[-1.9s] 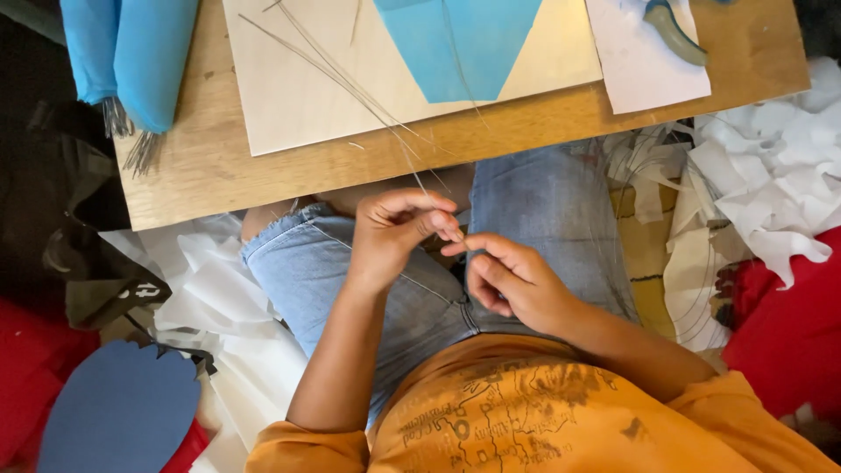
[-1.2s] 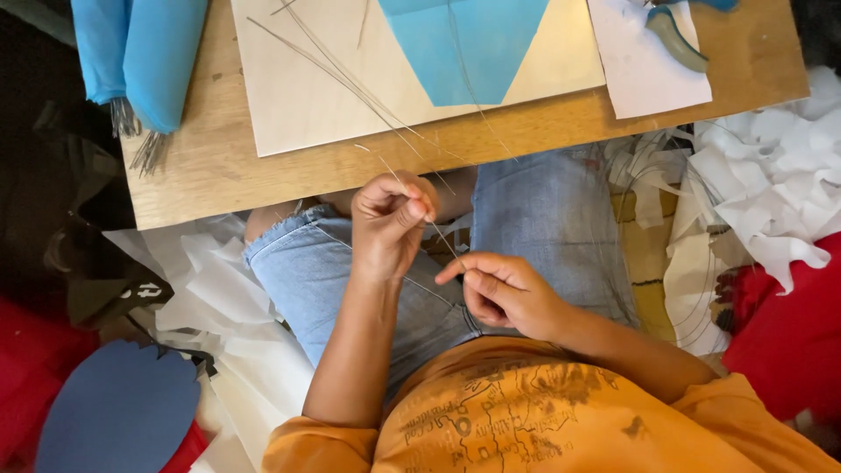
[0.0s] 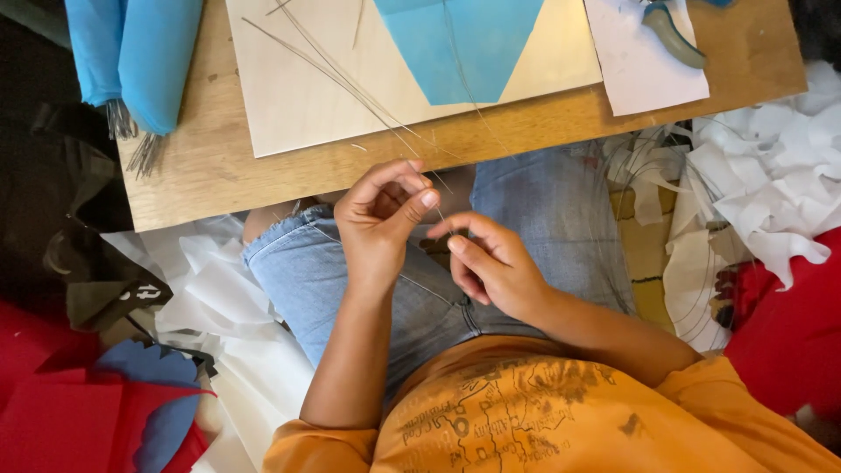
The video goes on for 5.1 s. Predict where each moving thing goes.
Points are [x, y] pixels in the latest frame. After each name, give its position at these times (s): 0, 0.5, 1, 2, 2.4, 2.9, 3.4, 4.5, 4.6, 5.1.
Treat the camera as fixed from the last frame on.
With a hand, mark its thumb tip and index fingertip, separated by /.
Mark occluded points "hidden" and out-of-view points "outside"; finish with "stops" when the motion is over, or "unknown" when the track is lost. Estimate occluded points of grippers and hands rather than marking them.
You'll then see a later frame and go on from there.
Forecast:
thin metal wire: [428, 197] [415, 190] [404, 188] [421, 175] [380, 181] [430, 181] [427, 166] [396, 129] [400, 125] [436, 109]
left hand: [436, 194]/[417, 167] [400, 170]/[403, 166] [376, 164]/[382, 160] [424, 177]/[416, 162] [352, 151]/[337, 132] [445, 194]/[434, 178] [452, 197]/[444, 178] [355, 61]/[360, 52] [364, 57]/[369, 48] [412, 40]/[415, 31]
right hand: [458, 240]/[434, 230] [451, 230]/[430, 237] [464, 225]/[446, 234] [469, 243]/[451, 247] [488, 250]/[473, 257] [481, 249]/[461, 253] [479, 243]/[456, 236] [489, 273]/[478, 289] [488, 257]/[471, 267] [481, 229]/[462, 224]

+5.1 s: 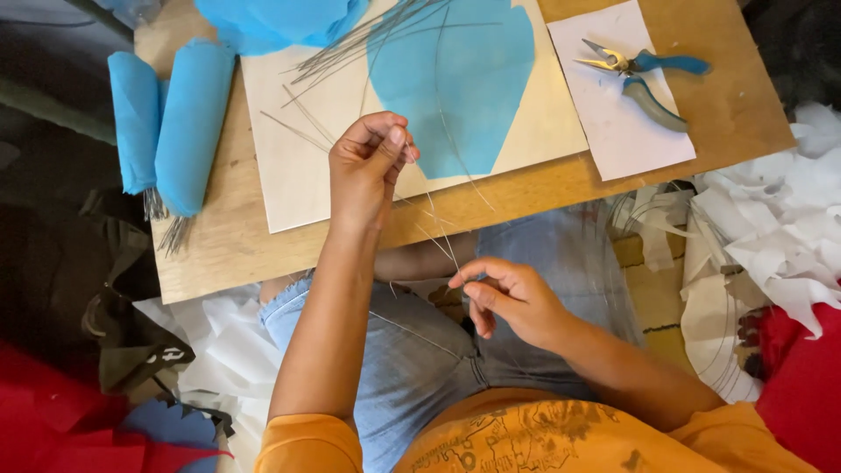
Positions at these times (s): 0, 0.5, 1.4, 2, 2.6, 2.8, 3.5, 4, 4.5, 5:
thin metal wire: [423, 184] [536, 147] [542, 145] [485, 142] [420, 172] [413, 190] [416, 209] [421, 222] [426, 224] [427, 226]
thin metal wire: [355, 180] [355, 180] [356, 171] [379, 174] [405, 178] [400, 194] [403, 212] [409, 225] [414, 228] [414, 230]
left hand: [398, 129]/[401, 122] [287, 107]/[287, 84] [418, 223]/[415, 220] [242, 191]/[213, 176] [416, 177]/[412, 170] [398, 168]/[396, 160] [397, 177]/[397, 166] [403, 189]/[406, 177] [410, 194]/[413, 184] [410, 196]/[405, 166]
right hand: [473, 288]/[455, 283] [541, 243]/[526, 238] [541, 237]/[530, 231] [511, 234]/[500, 223] [467, 248]/[459, 238] [474, 267]/[462, 258] [470, 287]/[461, 287] [474, 292]/[465, 295] [473, 289]/[462, 292] [473, 289]/[461, 287]

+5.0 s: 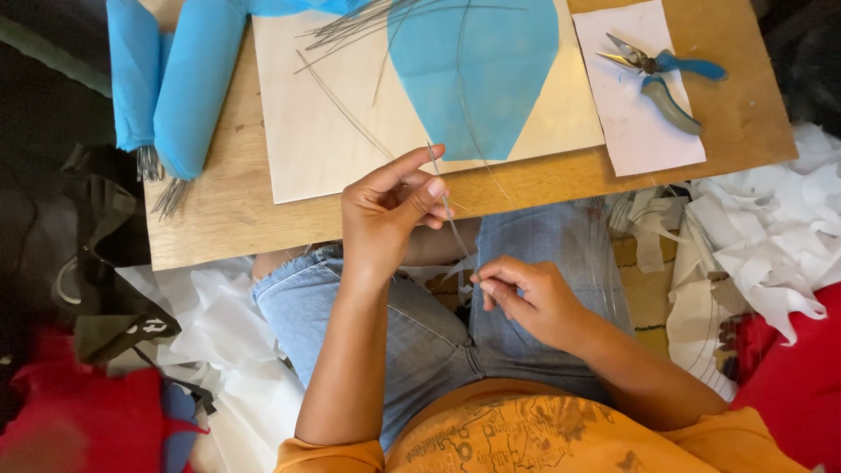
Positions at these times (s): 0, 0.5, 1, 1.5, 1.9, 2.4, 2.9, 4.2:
thin metal wire: [449, 214] [451, 215] [464, 225] [469, 232] [469, 234] [470, 235] [473, 237] [470, 161]
thin metal wire: [449, 214] [451, 215] [464, 225] [469, 232] [469, 234] [470, 235] [473, 237] [470, 161]
left hand: [438, 181]/[435, 150] [442, 185]/[438, 147] [459, 197]/[456, 171] [464, 206]/[465, 181] [460, 205]/[462, 184] [460, 208]/[463, 190] [467, 201]/[464, 189] [498, 238]/[495, 236]
right hand: [489, 282]/[477, 280] [488, 280]/[477, 280] [498, 231]/[491, 215] [487, 170]/[455, 160] [466, 182]/[466, 176] [462, 186]/[452, 160] [461, 186]/[458, 167] [457, 99]/[464, 91]

